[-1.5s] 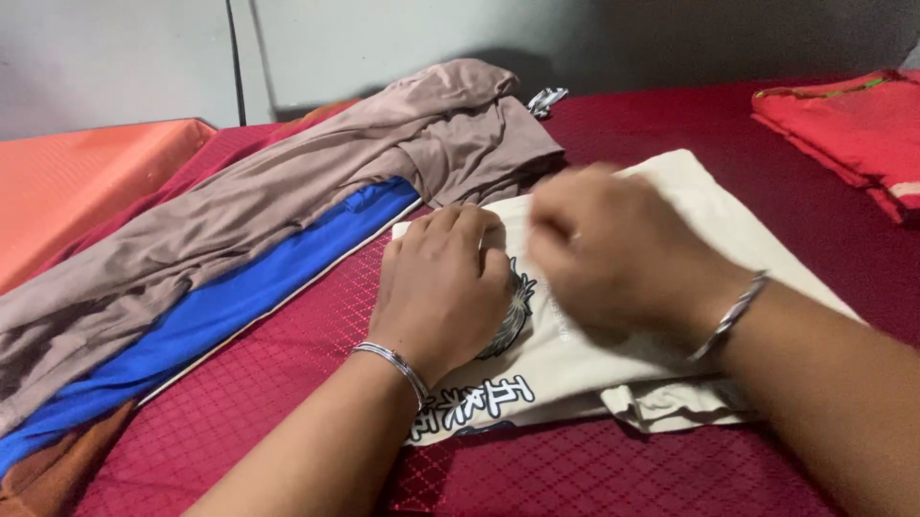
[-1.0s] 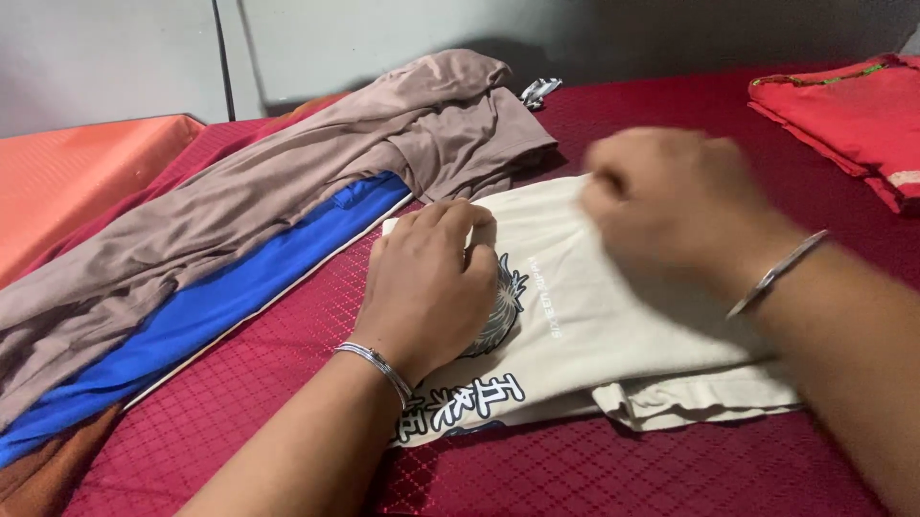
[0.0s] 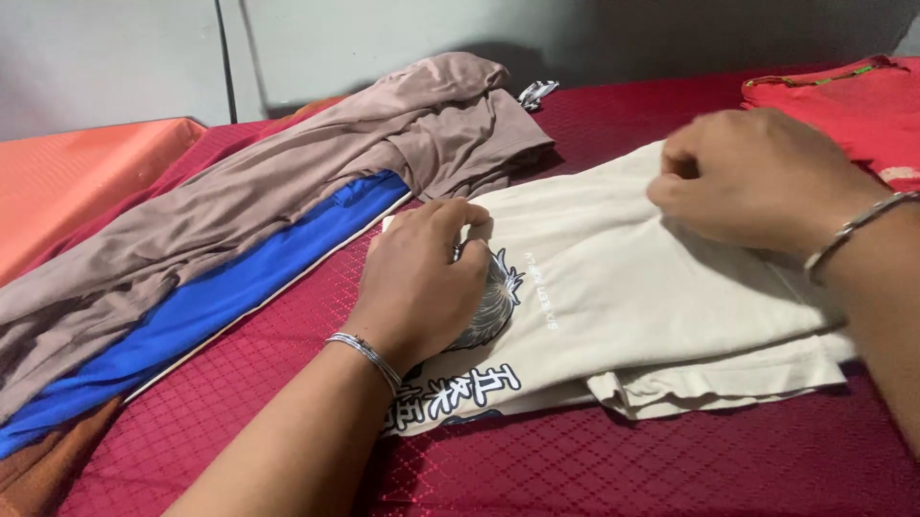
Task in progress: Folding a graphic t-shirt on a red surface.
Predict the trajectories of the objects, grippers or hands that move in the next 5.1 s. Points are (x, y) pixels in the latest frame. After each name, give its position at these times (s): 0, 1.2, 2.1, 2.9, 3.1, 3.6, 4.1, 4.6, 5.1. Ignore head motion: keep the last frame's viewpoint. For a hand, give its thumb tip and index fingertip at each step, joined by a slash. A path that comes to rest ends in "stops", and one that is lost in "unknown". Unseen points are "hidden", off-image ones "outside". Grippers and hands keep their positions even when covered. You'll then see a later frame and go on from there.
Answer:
left hand: (476, 242)/(481, 226) (634, 316)/(591, 243) (480, 180)/(461, 175) (482, 195)/(470, 193) (487, 257)/(474, 189) (471, 196)/(460, 188) (397, 233)/(399, 228) (388, 232)/(394, 228) (415, 223)/(393, 226)
right hand: (668, 192)/(679, 199) (616, 216)/(612, 169) (621, 220)/(621, 175) (588, 202)/(591, 155) (461, 251)/(475, 193) (642, 146)/(634, 142) (626, 166)/(623, 171) (631, 172)/(631, 170) (643, 165)/(637, 154)

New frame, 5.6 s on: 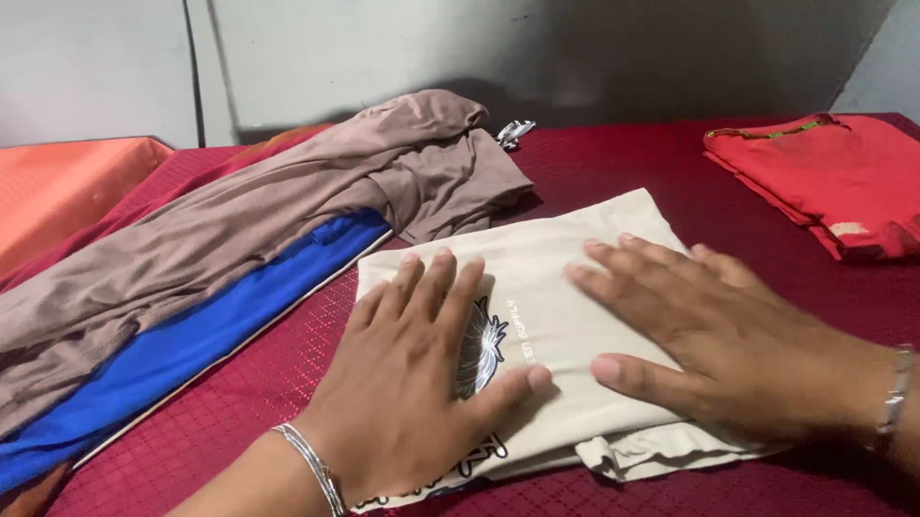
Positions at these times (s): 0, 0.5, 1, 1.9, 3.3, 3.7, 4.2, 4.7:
left hand: (535, 362)/(459, 255) (521, 325)/(419, 239) (522, 319)/(450, 248) (548, 321)/(458, 235) (536, 327)/(458, 239) (523, 336)/(443, 231) (497, 294)/(428, 242) (513, 349)/(453, 294)
right hand: (615, 377)/(578, 274) (624, 360)/(628, 223) (543, 305)/(563, 225) (563, 251)/(563, 213) (522, 276)/(516, 225) (440, 294)/(447, 239) (519, 334)/(497, 240) (572, 331)/(585, 240)

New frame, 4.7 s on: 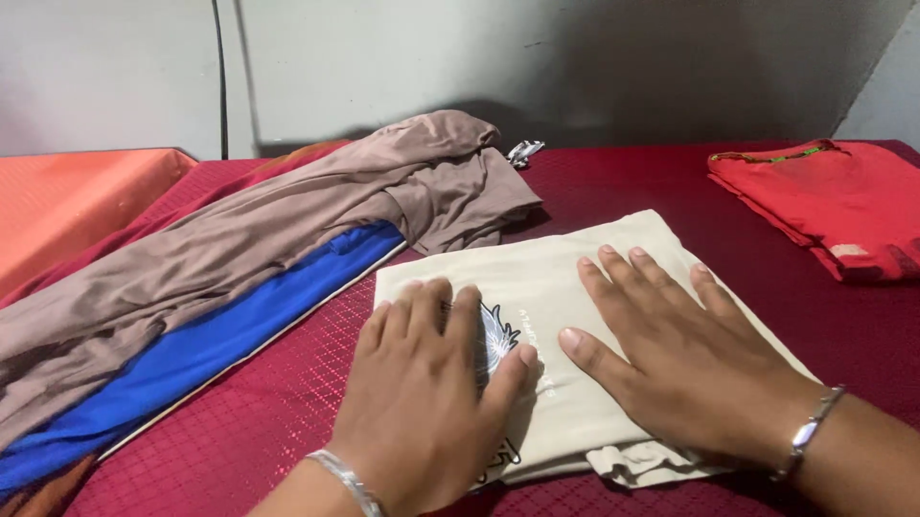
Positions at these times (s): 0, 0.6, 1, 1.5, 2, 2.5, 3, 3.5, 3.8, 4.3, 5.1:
taupe garment: (266, 241) (266, 241) (266, 241) (266, 241) (266, 241) (266, 241) (266, 241) (279, 225) (272, 223) (336, 205) (276, 229)
left hand: (519, 358)/(463, 304) (522, 369)/(462, 277) (526, 364)/(452, 287) (557, 337)/(461, 260) (624, 290)/(581, 244) (617, 291)/(594, 248) (461, 286)/(441, 267) (453, 174)/(444, 171) (408, 100)/(370, 57) (410, 63)/(415, 70) (550, 282)/(519, 235)
right hand: (575, 343)/(590, 257) (504, 374)/(513, 287) (619, 270)/(638, 215) (633, 254)/(637, 214) (625, 251)/(631, 219) (625, 247)/(632, 214) (614, 250)/(626, 218) stops

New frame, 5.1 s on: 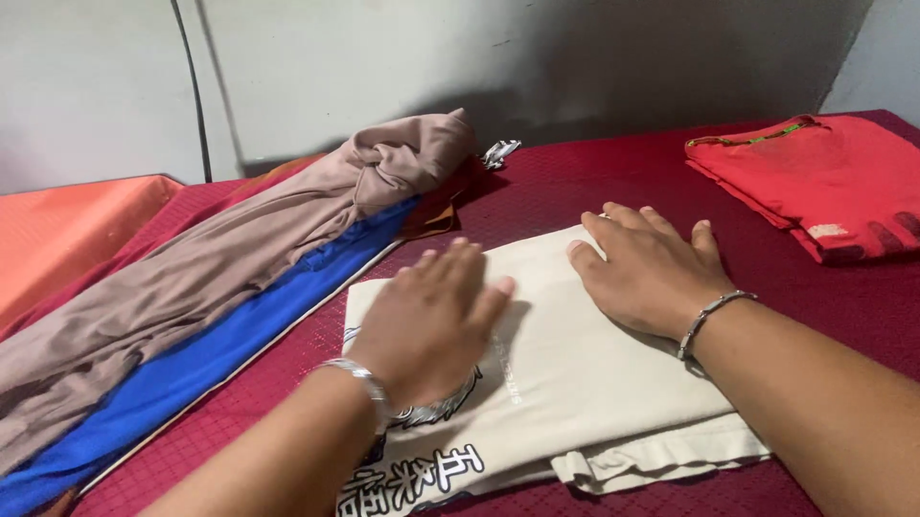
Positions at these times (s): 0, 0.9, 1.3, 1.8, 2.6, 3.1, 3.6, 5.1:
left hand: (509, 286)/(481, 239) (376, 291)/(378, 271) (384, 283)/(353, 265) (483, 303)/(413, 249) (464, 300)/(427, 261) (465, 311)/(423, 254) (472, 310)/(411, 258) (470, 306)/(401, 263)
right hand: (577, 249)/(593, 213) (578, 250)/(594, 215) (582, 249)/(596, 215) (586, 255)/(603, 215) (574, 249)/(596, 207) (470, 325)/(473, 262) (468, 295)/(468, 238) (565, 263)/(591, 229)

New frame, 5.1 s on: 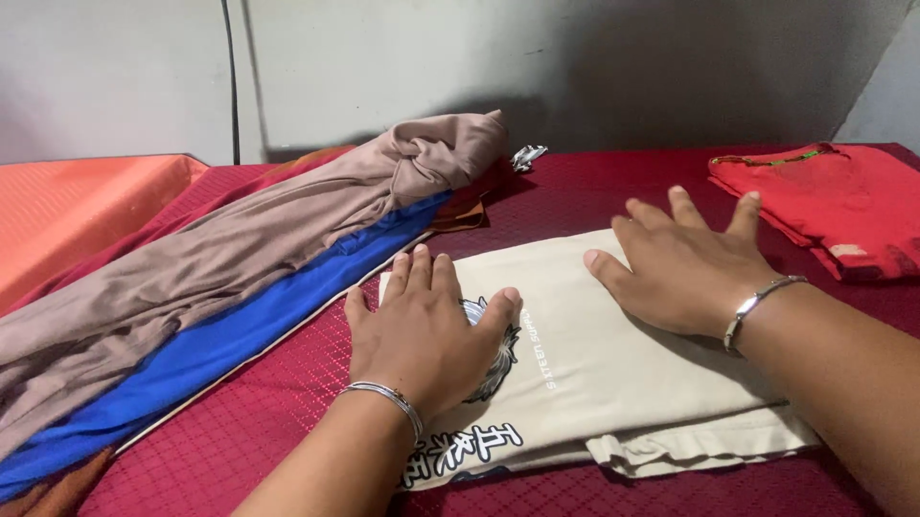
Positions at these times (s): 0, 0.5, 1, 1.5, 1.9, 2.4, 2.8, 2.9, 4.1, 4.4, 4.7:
left hand: (508, 293)/(436, 249) (509, 291)/(437, 248) (528, 287)/(479, 318) (581, 278)/(541, 239) (575, 255)/(518, 216) (472, 295)/(453, 220) (457, 289)/(438, 269) (459, 289)/(440, 255) (413, 263)/(399, 264) (408, 260)/(389, 275) (398, 248)/(393, 239)
right hand: (595, 258)/(619, 228) (572, 261)/(557, 232) (628, 192)/(620, 225) (644, 170)/(618, 219) (621, 193)/(613, 218) (619, 197)/(619, 211) (588, 219)/(602, 214) (567, 233)/(596, 234) (539, 264)/(544, 229) stops

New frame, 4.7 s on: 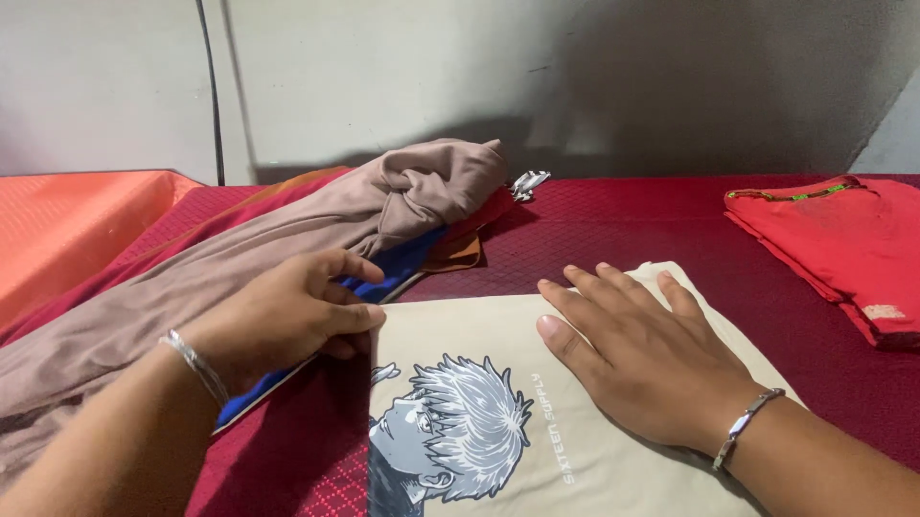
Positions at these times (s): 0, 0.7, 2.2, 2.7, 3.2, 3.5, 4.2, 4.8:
cream graphic t-shirt: (598, 438) (603, 456) (610, 454) (612, 464) stops
left hand: (388, 311)/(384, 295) (495, 391)/(462, 320) (521, 401)/(467, 330) (519, 401)/(466, 328) (518, 407)/(467, 329) (519, 404)/(467, 327) (526, 410)/(476, 305) (645, 313)/(593, 294)
right hand: (548, 334)/(552, 288) (561, 345)/(558, 291) (681, 259)/(683, 257) (675, 268)/(682, 267) (650, 303)/(667, 258) (602, 338)/(609, 290) (588, 333)/(620, 292) (644, 330)/(634, 269)

